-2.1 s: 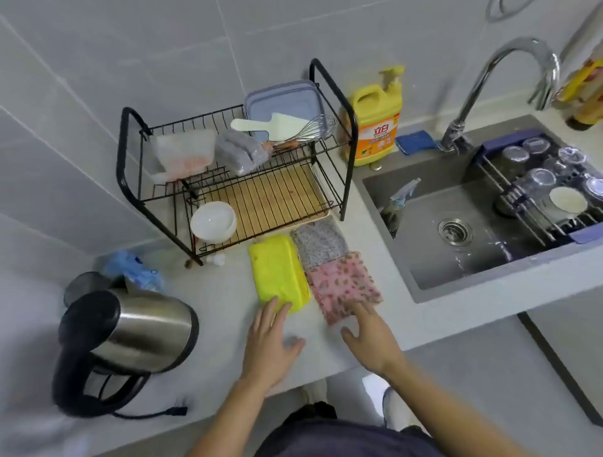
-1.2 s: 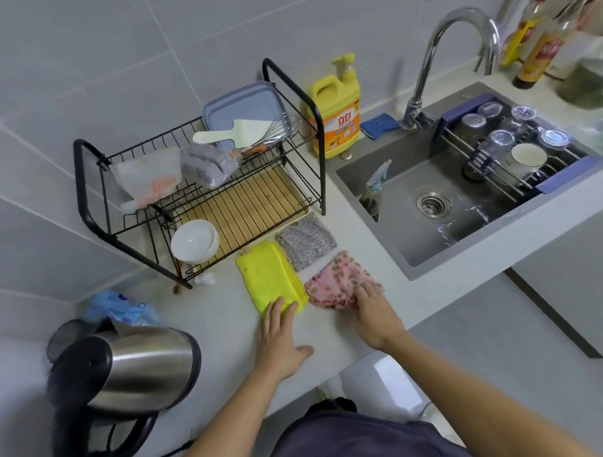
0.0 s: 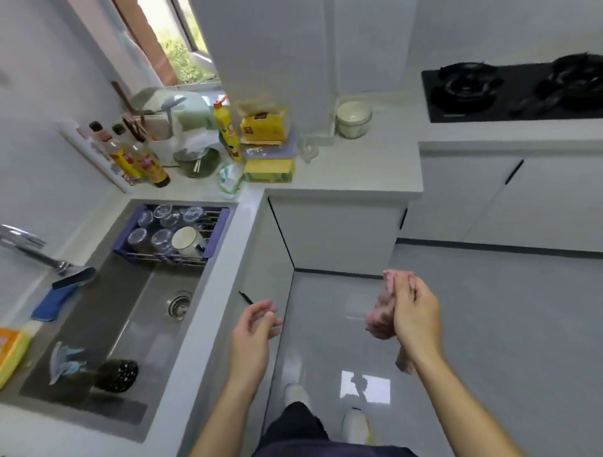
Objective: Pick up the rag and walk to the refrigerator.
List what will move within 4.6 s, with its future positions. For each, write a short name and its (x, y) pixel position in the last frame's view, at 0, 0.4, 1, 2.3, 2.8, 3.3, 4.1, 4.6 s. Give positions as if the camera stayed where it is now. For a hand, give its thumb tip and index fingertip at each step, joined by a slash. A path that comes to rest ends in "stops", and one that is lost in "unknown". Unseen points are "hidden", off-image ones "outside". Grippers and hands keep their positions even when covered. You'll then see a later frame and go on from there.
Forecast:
pink patterned rag: (386, 311) (445, 274) (489, 228) outside outside outside outside hidden
left hand: (271, 315)/(276, 304) (341, 239)/(346, 235) (411, 183)/(417, 193) outside outside outside outside unknown
right hand: (407, 272)/(387, 281) (478, 248)/(459, 250) (543, 237)/(519, 241) outside outside outside unknown

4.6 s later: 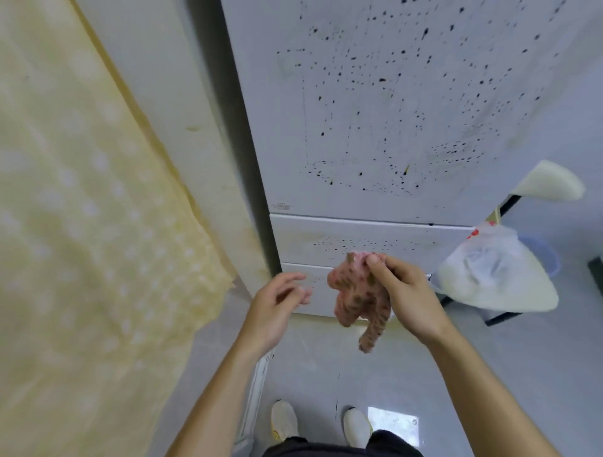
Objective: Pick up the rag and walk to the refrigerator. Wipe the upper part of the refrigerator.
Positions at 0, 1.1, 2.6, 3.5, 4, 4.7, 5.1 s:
pink patterned rag: (360, 294) (346, 240) (327, 101) outside outside outside outside
left hand: (299, 291)/(304, 278) (303, 202)/(337, 203) (300, 52)/(312, 30) outside outside outside outside
right hand: (373, 258)/(361, 280) (354, 198)/(343, 199) (378, 62)/(388, 65) outside unknown

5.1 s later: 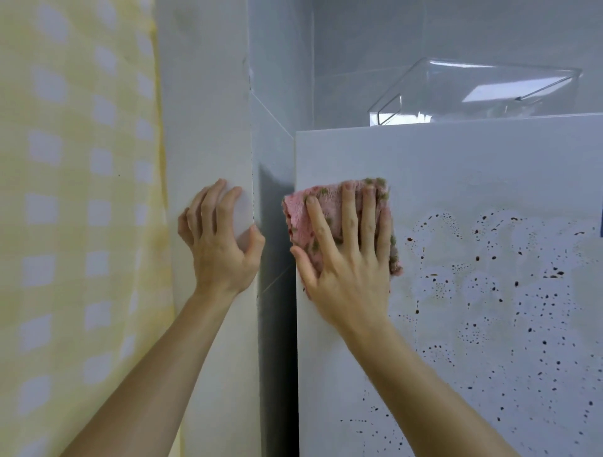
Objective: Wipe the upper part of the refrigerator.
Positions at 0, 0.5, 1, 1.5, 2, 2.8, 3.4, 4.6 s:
pink patterned rag: (339, 231) (330, 234) (336, 252) (337, 171) (349, 234) (392, 262) (415, 187) (492, 274)
left hand: (250, 223)/(235, 190) (249, 223)/(234, 190) (247, 222)/(232, 190) (248, 221)/(231, 190) (250, 222)/(234, 190) (253, 222)/(237, 187) (334, 215)/(325, 175) (373, 218)/(368, 169)
right hand: (301, 240)/(323, 195) (291, 236)/(309, 192) (309, 253)/(326, 213) (299, 170)/(313, 126) (327, 235)/(336, 195) (365, 260)/(380, 221) (386, 181)/(408, 140) (461, 271)/(477, 228)

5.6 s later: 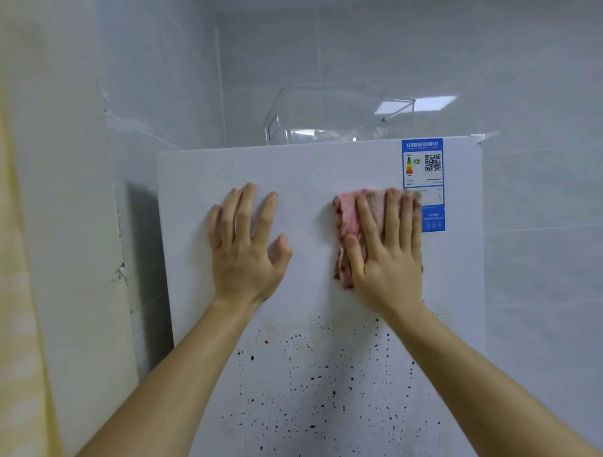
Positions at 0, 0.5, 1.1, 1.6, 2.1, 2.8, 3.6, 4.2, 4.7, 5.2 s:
pink patterned rag: (375, 236) (405, 250) (427, 222) (439, 199) (448, 264) (449, 235) (365, 234) (353, 186) (296, 274) (260, 251)
left hand: (276, 228)/(266, 191) (281, 229)/(271, 191) (301, 232)/(296, 191) (325, 230)/(319, 193) (325, 230)/(318, 194) (325, 229)/(317, 192) (249, 241)/(247, 202) (210, 257)/(207, 220) (206, 252)/(199, 219) (190, 257)/(194, 221)
right hand: (353, 233)/(369, 197) (382, 246)/(398, 209) (407, 219)/(427, 184) (414, 195)/(430, 157) (428, 261)/(442, 226) (437, 230)/(457, 200) (343, 230)/(361, 195) (343, 181)/(357, 144) (299, 275)/(278, 243) (247, 260)/(240, 222)

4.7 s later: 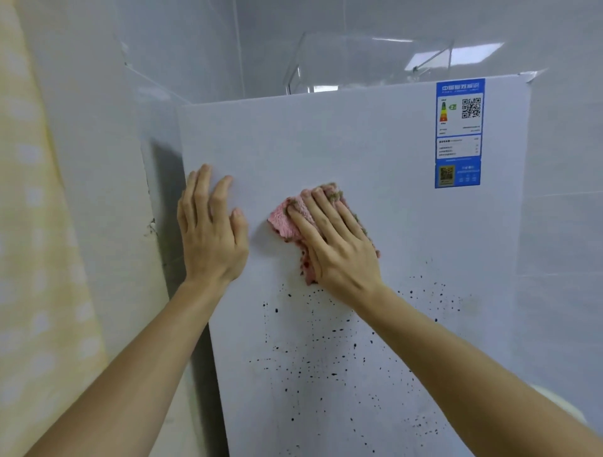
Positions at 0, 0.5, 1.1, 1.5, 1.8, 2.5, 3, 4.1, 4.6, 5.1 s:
pink patterned rag: (318, 229) (283, 205) (296, 143) (247, 236) (328, 152) (245, 225) (209, 189) (295, 250) (452, 220) (441, 211)
left hand: (230, 207)/(222, 174) (215, 212)/(218, 176) (211, 211)/(213, 177) (208, 218)/(208, 181) (192, 213)/(185, 175) (154, 209)/(132, 168) (153, 212)/(134, 170) (241, 211)/(236, 171) (266, 216)/(254, 177) (269, 215)/(264, 178)
right hand: (322, 231)/(301, 197) (270, 214)/(262, 176) (298, 147)/(302, 103) (255, 243)/(238, 207) (323, 159)/(329, 118) (261, 221)/(240, 189) (213, 204)/(198, 164) (301, 256)/(286, 221) (442, 224)/(478, 199) (430, 216)/(451, 180)

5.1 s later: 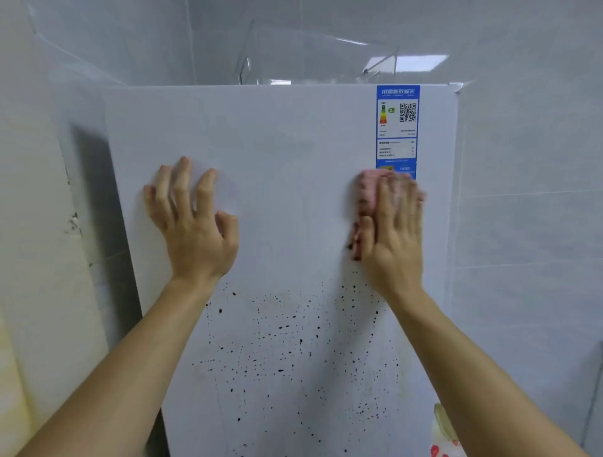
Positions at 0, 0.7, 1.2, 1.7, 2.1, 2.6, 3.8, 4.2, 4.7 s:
pink patterned rag: (382, 209) (343, 209) (270, 215) (206, 260) (201, 228) (174, 308) (162, 220) (154, 335) (164, 227)
left hand: (211, 211)/(205, 171) (209, 212)/(207, 171) (127, 228)/(114, 185) (122, 230)/(108, 193) (104, 236)/(90, 197) (95, 238)/(79, 199) (96, 254)/(67, 214) (85, 253)/(67, 216) (85, 255)/(66, 219)
right hand: (371, 213)/(391, 180) (335, 218)/(347, 185) (261, 224)/(263, 186) (208, 271)/(188, 237) (223, 222)/(196, 196) (197, 318)/(149, 300) (185, 219)/(164, 207) (179, 323)/(161, 318) (199, 236)/(172, 215)

